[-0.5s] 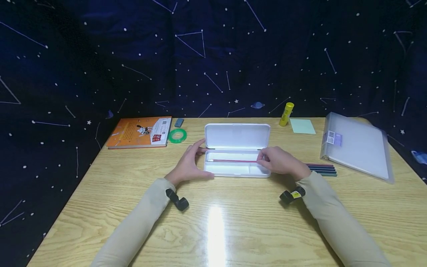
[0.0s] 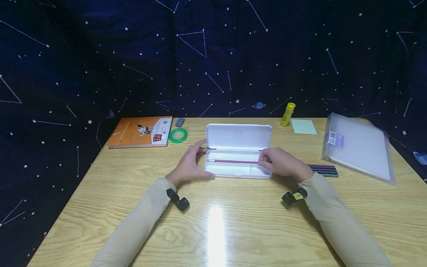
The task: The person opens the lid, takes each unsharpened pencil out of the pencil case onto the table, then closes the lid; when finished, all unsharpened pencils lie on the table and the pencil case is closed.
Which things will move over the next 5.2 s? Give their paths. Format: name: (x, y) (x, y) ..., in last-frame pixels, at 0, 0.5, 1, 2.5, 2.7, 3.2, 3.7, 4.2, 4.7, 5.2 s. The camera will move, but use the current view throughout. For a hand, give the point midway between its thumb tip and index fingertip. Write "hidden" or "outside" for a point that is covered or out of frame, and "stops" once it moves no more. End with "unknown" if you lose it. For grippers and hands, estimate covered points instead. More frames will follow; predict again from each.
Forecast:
red pencil with eraser: (238, 161) (246, 158) (290, 167) (304, 175) stops
red pencil with eraser: (238, 162) (238, 162) (238, 162) (238, 162) (238, 162) (238, 162) (238, 162) (239, 161) (249, 159) (286, 169)
right hand: (263, 164) (274, 161) (321, 173) (328, 175) (314, 169) (274, 158) (266, 163) (267, 163) (281, 160) (321, 173)

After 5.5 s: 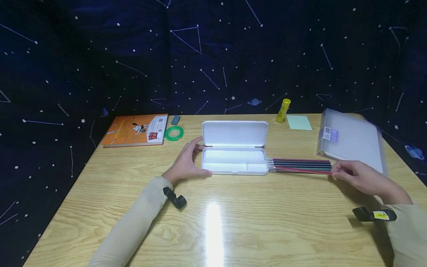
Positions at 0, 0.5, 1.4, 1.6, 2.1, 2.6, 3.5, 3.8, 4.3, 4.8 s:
silver-gray pencil with eraser: hidden hidden hidden hidden hidden hidden (234, 160) (234, 160) (235, 158) (244, 161)
right hand: (335, 174) (335, 177) (331, 173) (322, 168) (292, 159) (264, 160) (263, 163) (263, 163) (264, 162) (275, 161)

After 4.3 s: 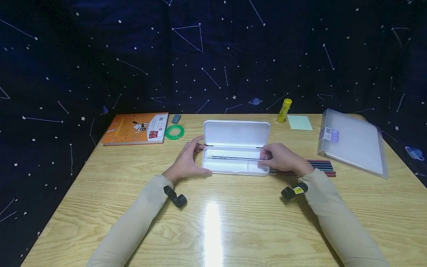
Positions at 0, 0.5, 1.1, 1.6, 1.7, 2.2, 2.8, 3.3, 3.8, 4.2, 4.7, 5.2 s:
white plastic pencil case: (236, 148) (236, 148) (236, 148) (236, 148) (236, 148) (236, 148) (236, 148) (236, 148) (236, 148) (236, 148) (236, 149) (235, 158)
silver-gray pencil with eraser: (236, 158) (245, 160) (297, 178) (301, 178) stops
right hand: (264, 162) (276, 161) (327, 177) (334, 182) (334, 182) (332, 178) (315, 178) (311, 177) (284, 147) (268, 126) (268, 125) (268, 157)

